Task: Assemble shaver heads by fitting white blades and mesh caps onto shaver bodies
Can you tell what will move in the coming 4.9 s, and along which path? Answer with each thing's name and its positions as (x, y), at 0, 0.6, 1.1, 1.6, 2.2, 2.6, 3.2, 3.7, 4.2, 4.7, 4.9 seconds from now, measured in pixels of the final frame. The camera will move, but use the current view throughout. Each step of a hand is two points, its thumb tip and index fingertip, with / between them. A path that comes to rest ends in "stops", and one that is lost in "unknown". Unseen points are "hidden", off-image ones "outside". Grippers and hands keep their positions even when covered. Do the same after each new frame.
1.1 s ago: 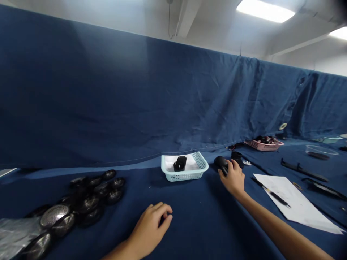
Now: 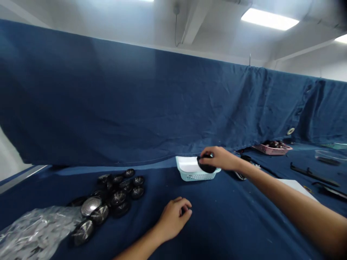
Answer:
black shaver body: (207, 164) (194, 218) (201, 226) (196, 226) (196, 227) (198, 229) (200, 230) stops
black-rimmed metal mesh cap: hidden hidden hidden hidden hidden hidden hidden (141, 203) (150, 213) (162, 214) (158, 209)
left hand: (190, 211)/(192, 208) (193, 242)/(190, 214) (200, 254)/(199, 218) (192, 234)/(195, 214) (191, 234)/(196, 215) (175, 205)/(177, 199) (121, 209)/(127, 189) (133, 216)/(152, 194) (148, 227)/(148, 213) (168, 199)/(165, 204) (156, 200)/(156, 193)
right hand: (201, 161)/(200, 158) (213, 227)/(192, 202) (203, 215)/(197, 195) (199, 213)/(198, 195) (199, 213)/(197, 197) (200, 213)/(198, 197) (201, 214)/(199, 199) (201, 215)/(199, 199) stops

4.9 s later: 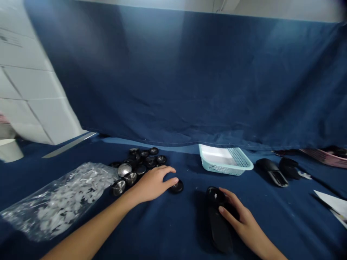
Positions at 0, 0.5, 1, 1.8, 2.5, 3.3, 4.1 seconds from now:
black shaver body: (219, 220) (219, 218) (220, 219) (221, 220) (217, 221) (219, 228) (220, 230)
white plastic blade: hidden hidden hidden hidden (181, 204) (212, 192) (217, 193)
left hand: (177, 178)/(177, 172) (47, 208)/(54, 205) (84, 196)/(88, 197) (93, 181)/(100, 175) (176, 217)/(181, 213) (210, 189)/(210, 183) (213, 193)/(218, 193)

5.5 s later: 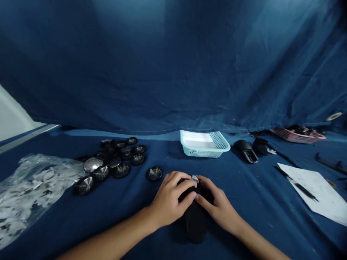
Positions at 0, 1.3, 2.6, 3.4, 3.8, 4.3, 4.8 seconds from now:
left hand: (193, 194)/(199, 185) (191, 191)/(194, 186) (193, 178)/(197, 182) (191, 177)/(195, 182) (191, 178)/(193, 182) (193, 178)/(194, 185) (189, 180)/(196, 188)

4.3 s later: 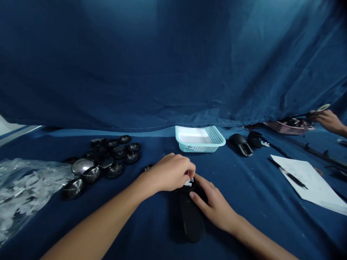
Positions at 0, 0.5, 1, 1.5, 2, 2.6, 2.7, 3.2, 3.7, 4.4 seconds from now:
left hand: (188, 175)/(190, 182) (184, 177)/(191, 186) (185, 176)/(189, 181) (184, 176)/(186, 182) (186, 175)/(187, 181) (184, 175)/(188, 179) (185, 175)/(187, 180) (185, 178)/(188, 181) (181, 179)/(189, 179) (186, 179)/(186, 182)

